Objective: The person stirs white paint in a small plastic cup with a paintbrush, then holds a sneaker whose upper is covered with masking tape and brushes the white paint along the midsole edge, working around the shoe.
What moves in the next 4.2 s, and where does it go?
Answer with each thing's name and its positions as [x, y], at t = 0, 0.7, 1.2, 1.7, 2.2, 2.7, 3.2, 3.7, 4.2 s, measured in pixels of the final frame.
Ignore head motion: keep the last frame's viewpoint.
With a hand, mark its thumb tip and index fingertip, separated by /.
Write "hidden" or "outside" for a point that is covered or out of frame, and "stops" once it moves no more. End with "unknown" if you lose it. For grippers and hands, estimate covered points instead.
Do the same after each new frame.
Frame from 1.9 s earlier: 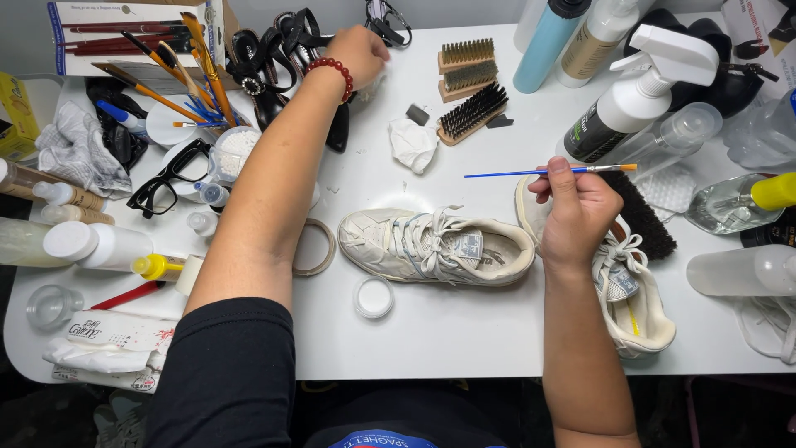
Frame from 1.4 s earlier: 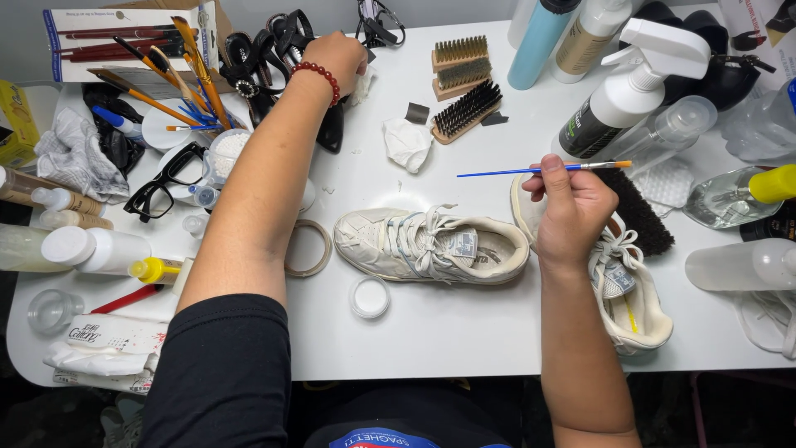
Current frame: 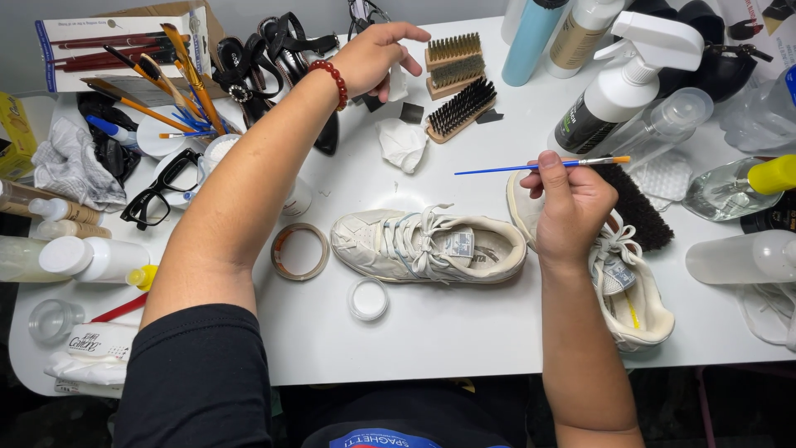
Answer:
small wad of masking tape: [353, 87] [353, 87] [353, 87] [353, 87] [353, 87] [353, 87] [383, 102] [418, 119] [403, 103]
left hand: [395, 58]/[423, 37] [402, 72]/[424, 45] [414, 86]/[418, 78] [377, 75]/[387, 61] [355, 88]/[361, 76] [321, 51]/[325, 41] [351, 77]/[354, 72] [404, 121]/[407, 112] [390, 110]/[392, 104]

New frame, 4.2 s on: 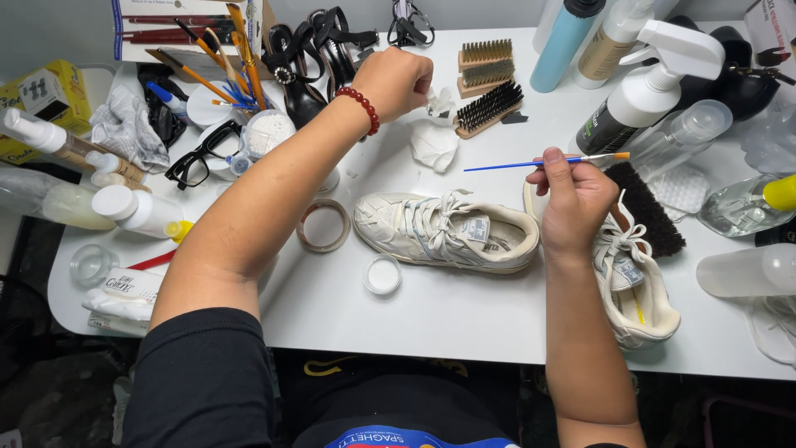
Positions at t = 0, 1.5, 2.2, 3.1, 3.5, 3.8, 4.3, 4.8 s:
blue-handled paintbrush: [547, 162] [547, 170] [483, 288] [648, 351] [632, 359] [581, 306] [424, 229] [350, 324]
white sneaker with masking tape: [446, 231] [438, 238] [407, 251] [427, 234] [446, 220] [450, 163] [344, 301] [266, 338]
left hand: [420, 99]/[422, 94] [379, 241]/[385, 202] [419, 328]/[418, 317] [474, 256]/[473, 246] [483, 223]/[493, 215] [442, 162]/[432, 145] [299, 275]/[304, 273] [221, 334]/[228, 326]
right hand: [552, 151]/[536, 164] [556, 155]/[540, 174] [485, 282]/[481, 280] [622, 340]/[619, 322] [619, 352]/[617, 332] [563, 315]/[584, 294] [405, 275]/[431, 210] [347, 403]/[355, 297]

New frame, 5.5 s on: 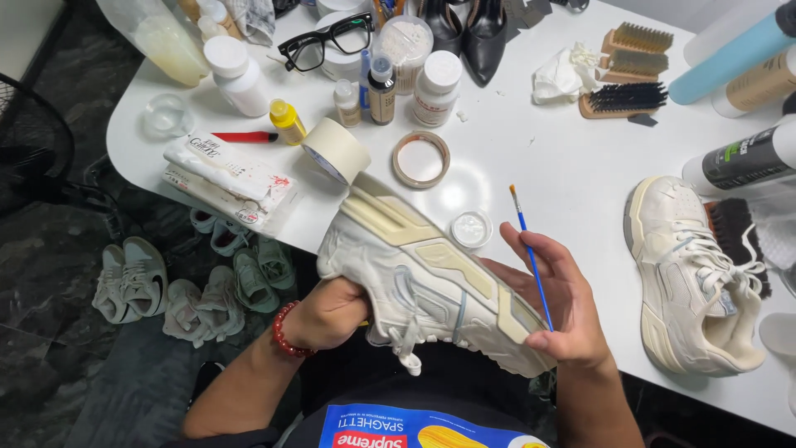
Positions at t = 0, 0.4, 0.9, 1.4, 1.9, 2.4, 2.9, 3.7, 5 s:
blue-handled paintbrush: [531, 258] [520, 269] [525, 173] [497, 198] [499, 201] [530, 195] [540, 189] [564, 221] [558, 246]
white sneaker with masking tape: [435, 284] [424, 303] [429, 319] [438, 320] [440, 316] [437, 314] [434, 316] hidden hidden
left hand: [376, 306]/[404, 290] [406, 341]/[434, 309] [414, 362]/[439, 328] [425, 376]/[451, 343] [430, 371]/[455, 339] [436, 372]/[453, 317] [432, 372]/[451, 325] unknown
right hand: [534, 334]/[527, 229] [524, 345]/[518, 242] [516, 179]/[512, 180] [488, 200]/[487, 201] [486, 202]/[490, 203] [512, 191]/[513, 194] [519, 184]/[520, 192] [550, 211]/[547, 216] [529, 233]/[533, 229]

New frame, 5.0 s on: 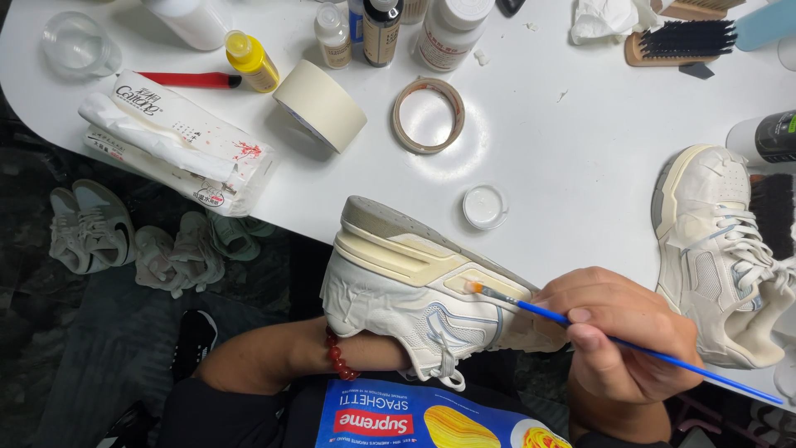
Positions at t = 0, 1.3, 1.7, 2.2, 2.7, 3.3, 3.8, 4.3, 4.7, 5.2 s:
blue-handled paintbrush: [622, 343] [642, 364] [642, 358] [648, 355] [620, 377] [600, 371] [597, 378] [625, 378] [639, 378] [648, 369]
right hand: [582, 313]/[587, 306] [615, 331]/[620, 325] [612, 325]/[616, 320] [620, 324]/[623, 321] [584, 341]/[594, 329] [561, 347]/[579, 335] [561, 369]/[577, 346] [585, 366]/[600, 345] [586, 352]/[602, 335] [595, 340]/[604, 327]

